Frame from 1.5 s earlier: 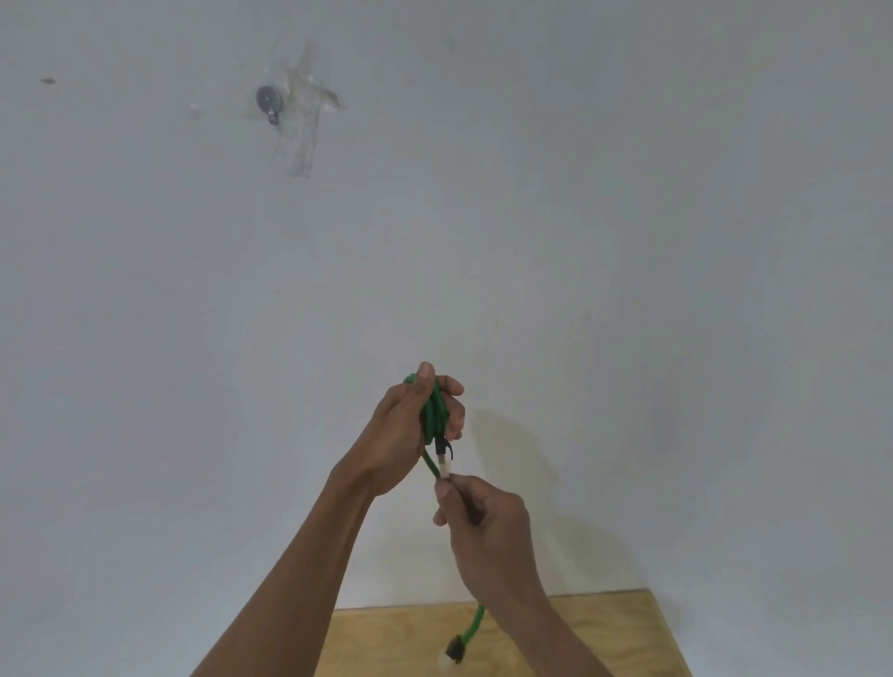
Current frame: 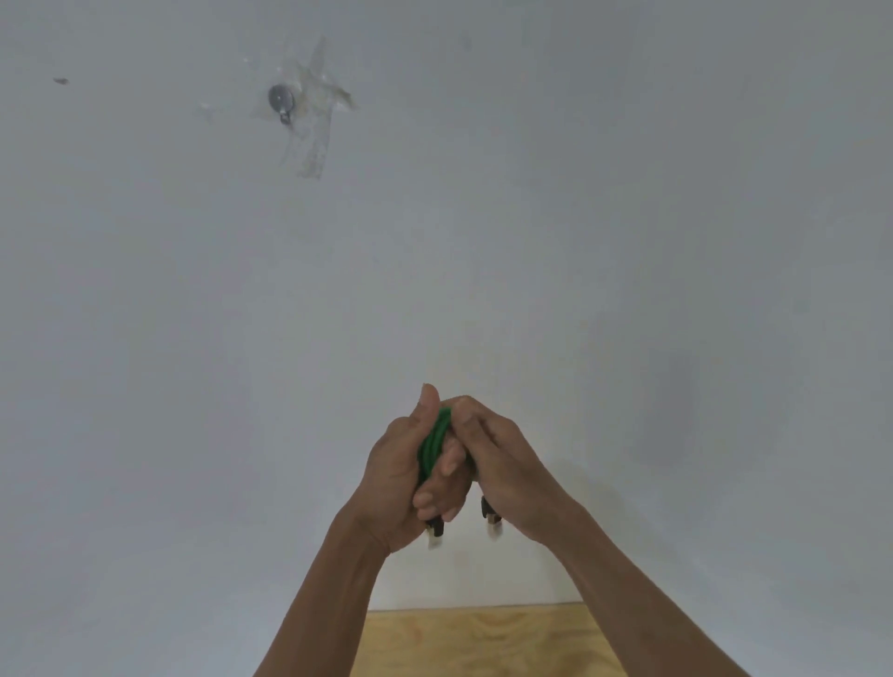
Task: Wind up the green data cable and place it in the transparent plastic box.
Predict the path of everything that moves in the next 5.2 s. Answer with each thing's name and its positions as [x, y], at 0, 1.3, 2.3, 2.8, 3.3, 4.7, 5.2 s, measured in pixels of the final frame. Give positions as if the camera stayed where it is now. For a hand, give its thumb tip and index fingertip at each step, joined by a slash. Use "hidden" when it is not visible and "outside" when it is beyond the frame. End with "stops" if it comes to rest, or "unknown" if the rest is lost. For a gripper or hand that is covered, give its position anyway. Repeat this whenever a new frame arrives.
green data cable: [435, 447] [441, 443] [423, 446] [427, 456] [418, 482] [412, 599] outside
left hand: [436, 385]/[447, 471] [452, 368]/[449, 434] [374, 394]/[381, 445] [387, 414]/[388, 456] [388, 442]/[384, 472] [390, 526]/[397, 582] [322, 668]/outside
right hand: [461, 397]/[426, 431] [462, 387]/[460, 418] [428, 405]/[421, 414] [438, 461]/[416, 461] [423, 471]/[409, 470] [416, 603]/[419, 564] outside

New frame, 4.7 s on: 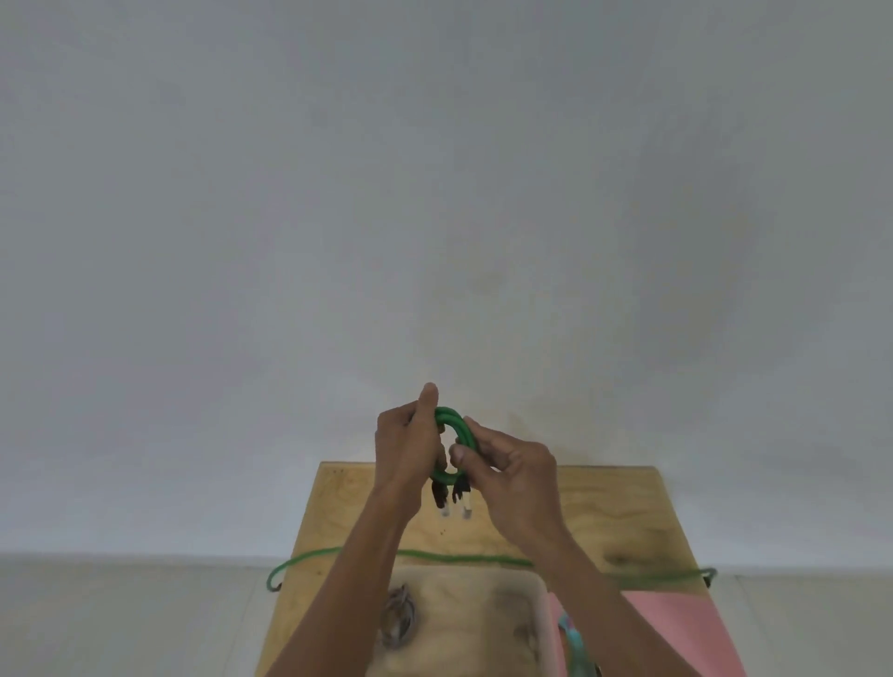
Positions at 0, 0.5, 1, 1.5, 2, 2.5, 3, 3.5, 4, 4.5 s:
green data cable: [451, 447] [438, 563] [445, 618] stops
green data cable: [481, 560] [481, 560] [481, 560] [481, 560] [481, 560] [481, 560] [458, 562] [457, 503] [429, 378] [402, 384]
left hand: [431, 382]/[437, 432] [361, 498]/[374, 509] [383, 602]/[369, 563] [384, 604]/[369, 565] [371, 594]/[360, 555] [358, 531]/[355, 513] [355, 546]/[361, 544] [360, 498]/[360, 502] [277, 447]/[265, 482] [327, 331]/[345, 355]
right hand: [457, 449]/[460, 417] [445, 559]/[447, 537] [454, 615]/[452, 618] [451, 612]/[448, 606] [478, 594]/[480, 578] [482, 528]/[477, 518] [479, 557]/[468, 544] [483, 504]/[467, 495] [488, 373]/[482, 367] [384, 443]/[380, 403]

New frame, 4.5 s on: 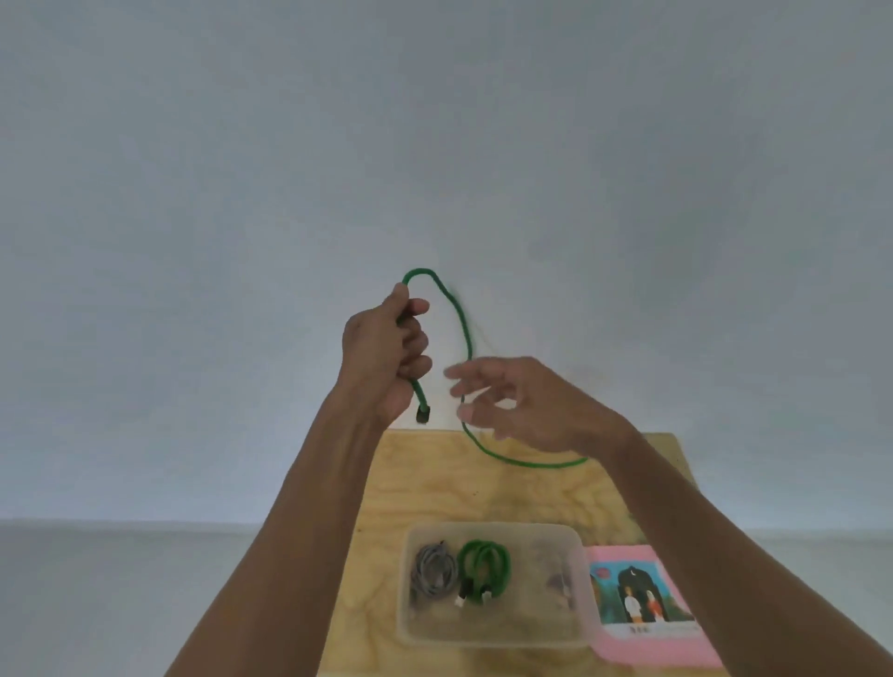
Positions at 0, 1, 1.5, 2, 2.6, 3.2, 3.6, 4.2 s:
green data cable: [467, 346] [540, 408] [569, 149] [566, 231] [652, 207] [592, 200] [648, 213] [617, 159]
left hand: [401, 292]/[421, 316] [543, 246]/[564, 245] [578, 89]/[611, 78] [546, 155]/[572, 161] [676, 166]/[703, 194] [592, 143]/[603, 161] [638, 144]/[685, 235] [627, 124]/[648, 137]
right hand: [459, 400]/[449, 363] [579, 269]/[563, 254] [526, 243]/[531, 282] [579, 242]/[558, 238] [622, 184]/[612, 206] [619, 266]/[598, 225] [635, 171]/[646, 150] [595, 263]/[576, 249]

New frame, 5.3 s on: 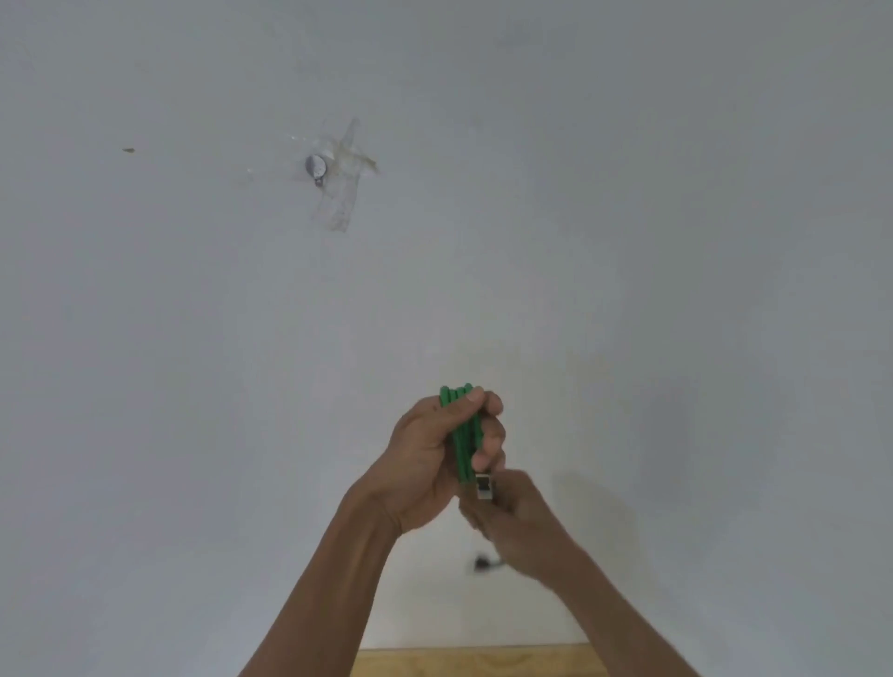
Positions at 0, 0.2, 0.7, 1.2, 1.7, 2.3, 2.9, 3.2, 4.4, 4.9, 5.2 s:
green data cable: [462, 433] [448, 429] [438, 447] [446, 499] [460, 488] [450, 493] [433, 489] [420, 489] [424, 530] [424, 543] [427, 575]
left hand: [485, 390]/[506, 415] [468, 388]/[485, 405] [459, 425]/[463, 475] [437, 415]/[473, 524] [447, 399]/[427, 487] [436, 413]/[423, 492] [410, 409]/[414, 466] [396, 410]/[403, 469] [407, 430]/[411, 491] [404, 443]/[428, 514] [407, 459]/[416, 529]
right hand: [455, 486]/[473, 517] [456, 484]/[453, 514] [460, 473]/[435, 461] [459, 462]/[469, 455] [455, 449]/[472, 450] [468, 446]/[463, 447] [456, 458]/[440, 457] [441, 469]/[420, 463] [430, 502]/[417, 518] [424, 537]/[436, 514] [426, 556]/[422, 517]

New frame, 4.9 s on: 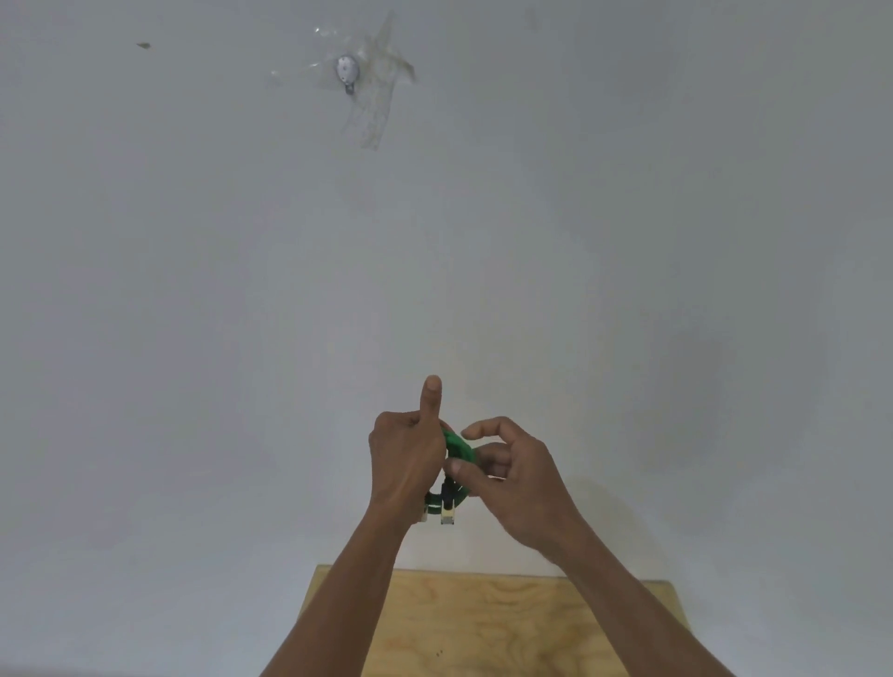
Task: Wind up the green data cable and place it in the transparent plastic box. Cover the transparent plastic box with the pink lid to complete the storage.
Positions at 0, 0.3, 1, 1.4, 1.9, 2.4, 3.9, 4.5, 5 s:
green data cable: [452, 469] [453, 498] [465, 614] outside outside outside outside stops
left hand: [432, 375]/[453, 445] [433, 391]/[439, 459] [444, 528]/[471, 570] [386, 659]/[385, 649] outside outside [451, 648]/[437, 611] outside outside
right hand: [449, 465]/[461, 445] [450, 483]/[448, 447] [478, 597]/[478, 569] outside outside outside outside/[598, 671] outside outside

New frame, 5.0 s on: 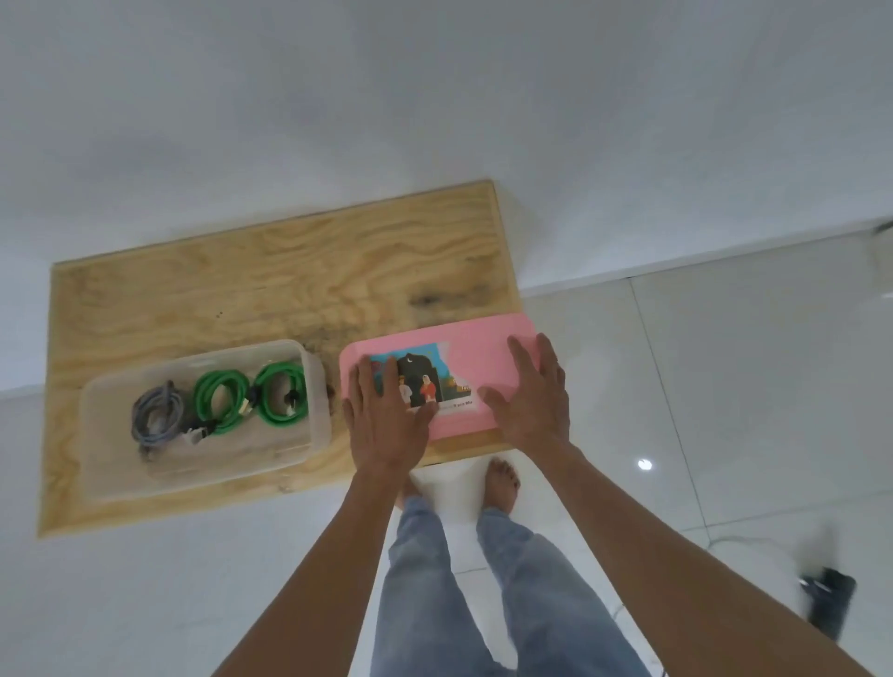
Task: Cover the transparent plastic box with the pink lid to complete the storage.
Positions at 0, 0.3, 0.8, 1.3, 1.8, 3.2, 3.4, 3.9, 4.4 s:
pink lid with picture sticker: [444, 378] [456, 371] [457, 351] [224, 384] [172, 420] [193, 428] [200, 431] [198, 427] [193, 438]
left hand: [433, 397]/[385, 354] [446, 389]/[380, 346] [446, 367]/[360, 319] [193, 388]/[95, 352] [145, 429]/[84, 391] [163, 431]/[108, 386] [168, 435]/[112, 390] [163, 428]/[102, 383] [149, 448]/[120, 404]
right hand: [483, 381]/[517, 335] [496, 376]/[534, 329] [502, 350]/[551, 296] [270, 377]/[326, 304] [211, 416]/[263, 358] [220, 408]/[264, 358] [231, 417]/[268, 367] [233, 415]/[266, 358] [236, 432]/[275, 380]

